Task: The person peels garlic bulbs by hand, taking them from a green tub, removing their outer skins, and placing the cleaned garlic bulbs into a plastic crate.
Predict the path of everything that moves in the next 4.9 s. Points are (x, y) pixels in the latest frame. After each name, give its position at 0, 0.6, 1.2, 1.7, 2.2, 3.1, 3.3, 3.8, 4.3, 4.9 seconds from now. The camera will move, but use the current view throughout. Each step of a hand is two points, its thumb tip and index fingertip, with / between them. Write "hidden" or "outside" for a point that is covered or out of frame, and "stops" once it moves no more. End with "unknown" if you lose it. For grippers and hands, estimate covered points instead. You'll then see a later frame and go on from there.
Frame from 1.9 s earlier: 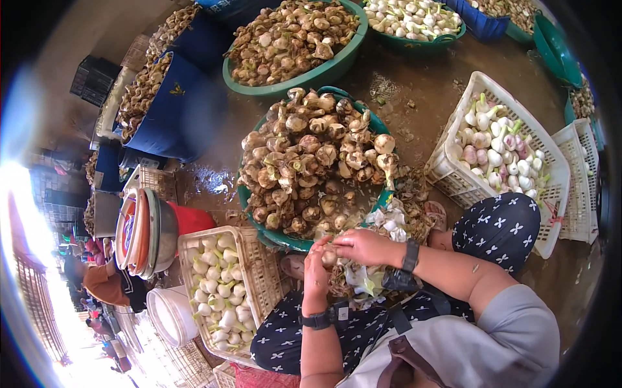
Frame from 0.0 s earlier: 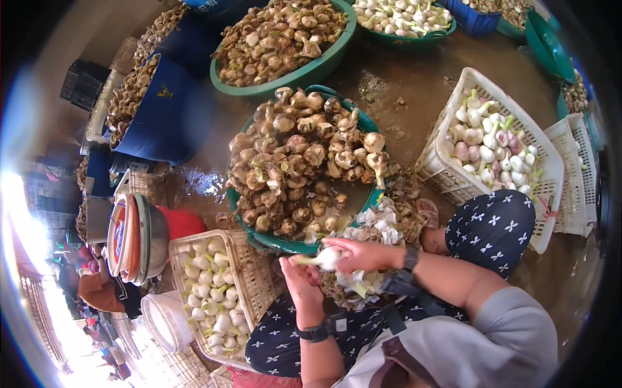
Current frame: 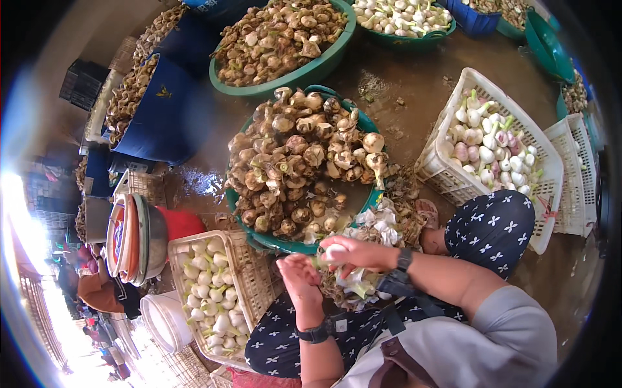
garlic bulb: hidden (315, 240) (324, 254) (329, 251) (275, 273) hidden hidden hidden hidden hidden
garlic bulb: hidden hidden hidden hidden hidden (318, 241) (317, 251) (326, 251) (283, 266) hidden
left hand: (275, 259)/(297, 257) (296, 244)/(309, 242) (314, 251)/(317, 244) (328, 259)/(327, 248) (259, 278)/(271, 271) (308, 234)/(310, 231) (300, 245)/(308, 234) (331, 259)/(327, 242) (281, 267)/(290, 260) (279, 256)/(285, 254)
right hand: (338, 254)/(324, 245) (309, 226)/(309, 218) (329, 251)/(334, 254) (330, 239)/(332, 247) (370, 231)/(363, 231) (328, 251)/(338, 249) (329, 240)/(330, 254) (335, 239)/(337, 245) (406, 205)/(393, 203) (318, 221)/(321, 197)

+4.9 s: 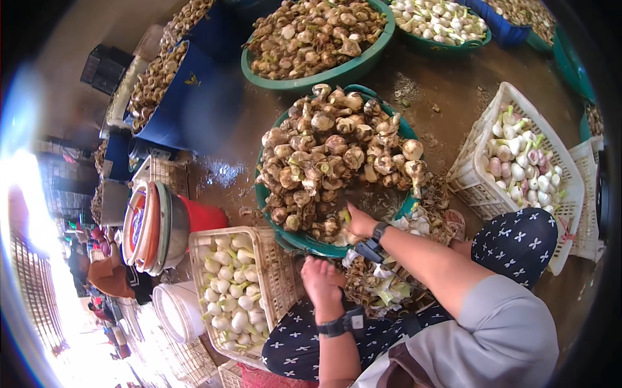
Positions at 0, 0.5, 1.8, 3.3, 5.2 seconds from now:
garlic bulb: (345, 217) (346, 269) (346, 276) (306, 296) hidden
garlic bulb: hidden (368, 214) (368, 214) (368, 214) (336, 276)
left hand: (304, 261)/(309, 258) (340, 255)/(346, 254) (333, 271)/(333, 261) (294, 297)/(301, 296) (321, 262)/(333, 264)
right hand: (342, 227)/(346, 203) (359, 268)/(366, 266) (353, 264)/(349, 258) (322, 299)/(330, 293) (347, 267)/(343, 265)

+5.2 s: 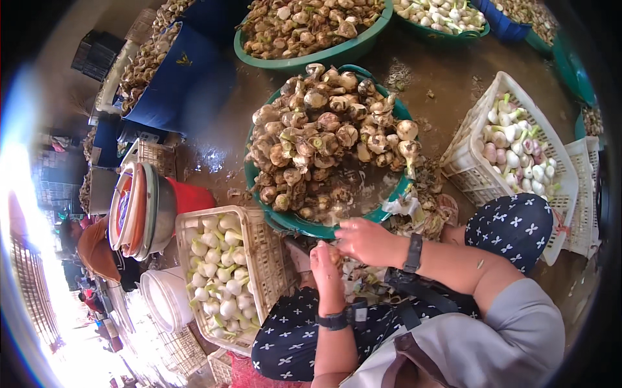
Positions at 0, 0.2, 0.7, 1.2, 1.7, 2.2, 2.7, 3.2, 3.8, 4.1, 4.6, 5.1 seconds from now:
garlic bulb: (334, 256) (350, 264) (370, 256) (306, 273) hidden hidden hidden hidden hidden hidden hidden hidden
garlic bulb: hidden hidden hidden hidden hidden (320, 219) (328, 252) (334, 255) (335, 257) (344, 255) (346, 254) (350, 256)
left hand: (318, 241)/(330, 243) (339, 244)/(344, 249) (356, 259)/(360, 238) (291, 260)/(301, 261) (263, 271)/(273, 267) (302, 244)/(308, 243) (317, 234)/(325, 237) (323, 236)/(332, 243) (322, 246)/(331, 233) (332, 248)/(340, 237) (331, 251)/(336, 241) (358, 264)/(345, 240)
right hand: (346, 246)/(341, 245) (361, 258)/(368, 256) (360, 235)/(359, 245) (407, 215)/(397, 218) (341, 192)/(340, 186) (328, 219)/(337, 207) (339, 256)/(346, 250) (348, 260)/(357, 257) (348, 258)/(353, 253) (355, 251)/(357, 255) (352, 243)/(350, 249) (356, 228)/(350, 235)

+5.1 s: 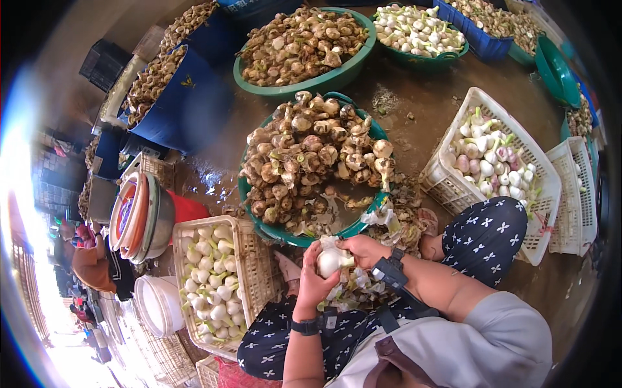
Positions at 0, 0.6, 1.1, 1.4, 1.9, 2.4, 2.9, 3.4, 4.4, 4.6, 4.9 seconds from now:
garlic bulb: (329, 261) (302, 263) (209, 302) hidden hidden hidden hidden hidden hidden hidden hidden
garlic bulb: hidden hidden hidden (331, 215) (323, 256) (328, 249) (303, 266) (368, 228) hidden hidden hidden
left hand: (336, 267)/(324, 245) (299, 261)/(306, 249) (214, 312)/(219, 286) (281, 252)/(287, 247) (313, 244)/(317, 241) (332, 257)/(327, 238) (294, 256)/(307, 247) (269, 260)/(283, 241) (300, 248)/(311, 243) (301, 248)/(313, 245) (329, 256)/(325, 241)
right hand: (336, 236)/(331, 243) (365, 255)/(353, 250) (359, 226)/(356, 223) (338, 217)/(346, 219) (326, 254)/(333, 258) (334, 237)/(333, 245) (368, 228)/(359, 230) (351, 194)/(326, 214) (321, 249)/(323, 258) (321, 251)/(323, 256) (330, 239)/(329, 246)

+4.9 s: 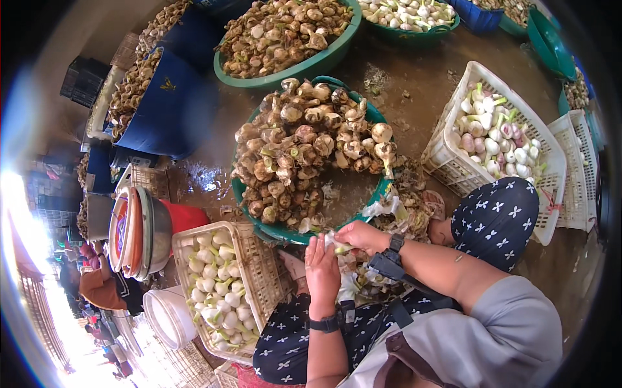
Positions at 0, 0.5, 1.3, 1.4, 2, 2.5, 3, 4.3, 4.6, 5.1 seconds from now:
garlic bulb: (329, 246) (302, 257) (328, 249) (333, 244) hidden hidden hidden hidden hidden hidden
garlic bulb: hidden hidden hidden hidden hidden (340, 241) (346, 242) (330, 260) (334, 256) (322, 265)
left hand: (335, 254)/(330, 238) (293, 255)/(303, 252) (299, 250)/(308, 248) (294, 254)/(304, 248) (312, 239)/(314, 239) (325, 232)/(329, 230) (331, 234)/(335, 240) (315, 255)/(316, 244) (341, 259)/(335, 246) (308, 254)/(321, 244)
right hand: (335, 235)/(334, 241) (373, 222)/(363, 224) (335, 216)/(329, 233) (337, 209)/(327, 228) (341, 199)/(341, 198) (341, 245)/(345, 241) (346, 244)/(354, 242) (332, 252)/(332, 260) (339, 245)/(339, 246) (355, 267)/(342, 262)

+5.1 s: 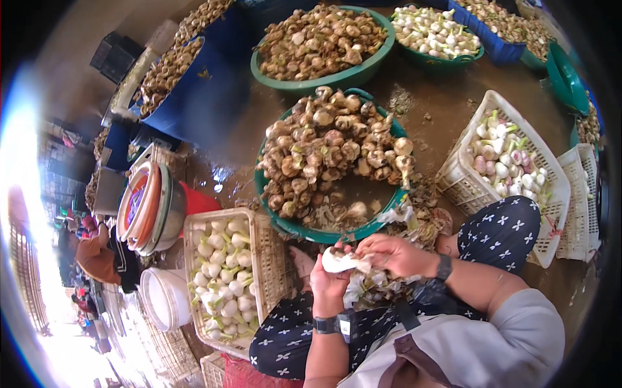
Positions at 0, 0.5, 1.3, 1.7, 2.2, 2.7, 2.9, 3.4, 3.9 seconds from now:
garlic bulb: (334, 260) (319, 264) (312, 266) hidden hidden hidden hidden hidden hidden
garlic bulb: (357, 210) (357, 210) (357, 210) hidden hidden hidden hidden hidden (335, 245)
left hand: (320, 251)/(334, 242) (301, 256)/(316, 243) (294, 258)/(308, 249) (236, 294)/(243, 270) (308, 253)/(313, 247) (366, 223)/(366, 218) (380, 218)/(378, 213) (386, 215)/(384, 207) (344, 246)/(342, 237)
right hand: (367, 261)/(356, 255) (362, 252)/(366, 248) (348, 281)/(345, 281) (351, 216)/(349, 213) (331, 233)/(330, 230) (349, 254)/(351, 251) (352, 249)/(353, 247) (352, 239)/(351, 240) (398, 278)/(390, 278)

